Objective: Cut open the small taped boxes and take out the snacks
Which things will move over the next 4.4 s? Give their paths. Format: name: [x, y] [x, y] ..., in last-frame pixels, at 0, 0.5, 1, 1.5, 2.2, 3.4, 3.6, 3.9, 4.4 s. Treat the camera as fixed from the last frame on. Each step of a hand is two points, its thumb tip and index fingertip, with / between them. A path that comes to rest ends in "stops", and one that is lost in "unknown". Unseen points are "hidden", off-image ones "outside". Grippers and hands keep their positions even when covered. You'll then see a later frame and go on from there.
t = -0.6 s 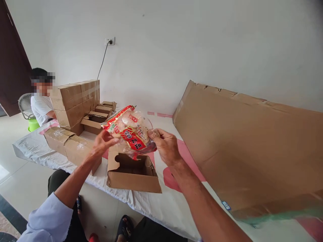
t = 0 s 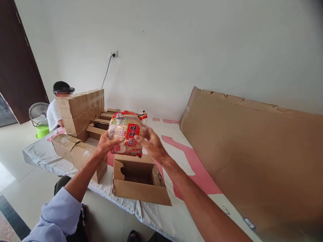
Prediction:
small cardboard box: [139, 179] [139, 179] [139, 179] [139, 179] [139, 179] [141, 178] [139, 176] [131, 147] [105, 145]
red and clear rice cracker bag: [127, 134] [122, 141] [123, 139] [122, 134] [122, 137] [146, 129] [151, 128] [163, 127] [121, 148]
left hand: [124, 140]/[121, 132] [112, 123]/[114, 128] [111, 126]/[115, 127] unknown
right hand: [136, 134]/[137, 125] [129, 144]/[128, 138] [132, 140]/[130, 138] [131, 134]/[127, 135] [131, 142]/[128, 143] [144, 139]/[149, 138] [149, 137]/[155, 137] [160, 137]/[166, 137] [122, 147]/[123, 145]

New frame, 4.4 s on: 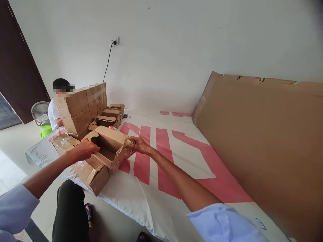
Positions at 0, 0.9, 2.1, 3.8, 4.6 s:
small cardboard box: [107, 148] [103, 143] [108, 132] stops
small cardboard box: [91, 172] [91, 172] [91, 172] [88, 175] [128, 191]
green utility knife: [223, 210] [223, 210] [223, 210] hidden [205, 192]
left hand: [89, 151]/[92, 155] [96, 151]/[97, 149] [106, 134]/[105, 133] [77, 163]/[76, 157] [105, 176]/[105, 172]
right hand: [128, 147]/[128, 145] [110, 135]/[110, 131] [155, 185]/[150, 181] unknown

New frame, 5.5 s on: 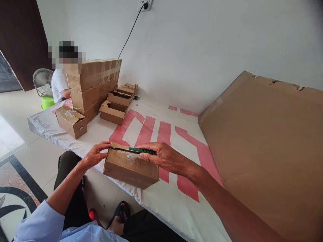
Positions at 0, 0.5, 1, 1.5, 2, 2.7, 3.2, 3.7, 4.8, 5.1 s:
small cardboard box: [131, 167] [131, 167] [132, 167] [133, 166] [133, 166] [139, 168] [133, 163] [134, 166] [140, 168] [141, 168]
purple packet: hidden hidden hidden hidden hidden [139, 165] [139, 165] [139, 165] [137, 163] [152, 150]
green utility knife: [137, 151] [133, 147] [132, 146] [132, 150] [177, 161] [212, 186] [262, 222] stops
left hand: [112, 156]/[117, 149] [113, 155]/[119, 148] [113, 157]/[119, 149] [113, 158]/[121, 150] [112, 158]/[119, 151] [116, 175]/[120, 141] [116, 177]/[117, 142] [115, 169]/[122, 151] [120, 171]/[126, 146] [120, 171]/[128, 144]
right hand: [140, 153]/[132, 154] [138, 149]/[135, 152] [137, 147]/[140, 155] [135, 148]/[139, 155] [174, 162]/[170, 165] [168, 175]/[168, 157] [144, 180]/[147, 155] [146, 168]/[145, 170] [147, 167]/[144, 163] [161, 150]/[157, 146]

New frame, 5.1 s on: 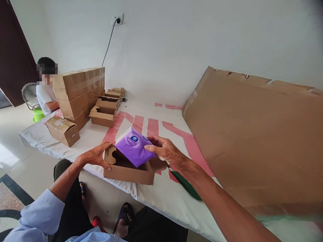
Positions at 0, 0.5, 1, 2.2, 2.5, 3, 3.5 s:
purple packet: [135, 147] [130, 145] [127, 141] [131, 142] [132, 142] [136, 146] [184, 136]
left hand: [112, 172]/[118, 145] [120, 149]/[122, 136] [118, 140]/[117, 139] [122, 143]/[120, 140] [124, 143]/[120, 141] [127, 149]/[125, 144] [126, 185]/[131, 175]
right hand: [144, 146]/[142, 143] [140, 142]/[136, 141] [140, 144]/[136, 137] [141, 144]/[135, 143] [141, 144]/[136, 144] [145, 148]/[143, 145] [186, 143]/[188, 143]

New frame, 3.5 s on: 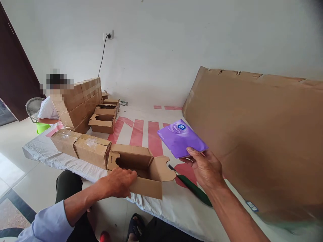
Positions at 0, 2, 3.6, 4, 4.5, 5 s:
small cardboard box: [137, 171] [99, 133] [105, 124] [103, 126] stops
green utility knife: [192, 186] [192, 186] [188, 182] [188, 184] [189, 184] [172, 181]
small cardboard box: [92, 151] [92, 151] [92, 151] [90, 158] [105, 168] [109, 169]
small cardboard box: [65, 142] [65, 142] [65, 142] [65, 142] [65, 142] [69, 153]
left hand: [129, 196]/[134, 184] [95, 141]/[95, 139] [96, 130]/[98, 123] [85, 139]/[85, 136] [95, 151]/[91, 152] [82, 151]/[86, 147]
right hand: [186, 146]/[189, 146] [113, 135]/[114, 128] [189, 185]/[189, 184] [188, 186]/[190, 186] [188, 186]/[192, 190] unknown

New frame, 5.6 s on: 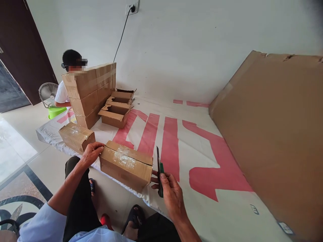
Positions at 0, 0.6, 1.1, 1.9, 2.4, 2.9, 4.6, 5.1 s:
green utility knife: [160, 174] [168, 170] [154, 157] [147, 154] [141, 153] [197, 157] hidden hidden
small cardboard box: [126, 166] [140, 168] [143, 169] [144, 169] [143, 169] [142, 167] [135, 166] [138, 168]
left hand: [103, 148]/[106, 148] [116, 161]/[121, 155] [120, 163]/[126, 155] [120, 165]/[128, 156] [119, 164]/[127, 156] [119, 162]/[125, 152] [114, 175]/[119, 143] [115, 176]/[120, 144]
right hand: [160, 172]/[156, 175] [170, 169]/[166, 171] [160, 156]/[162, 163] [151, 150]/[162, 161] [144, 150]/[156, 159] [199, 155]/[205, 165] [144, 166]/[149, 167] [169, 174]/[169, 179]

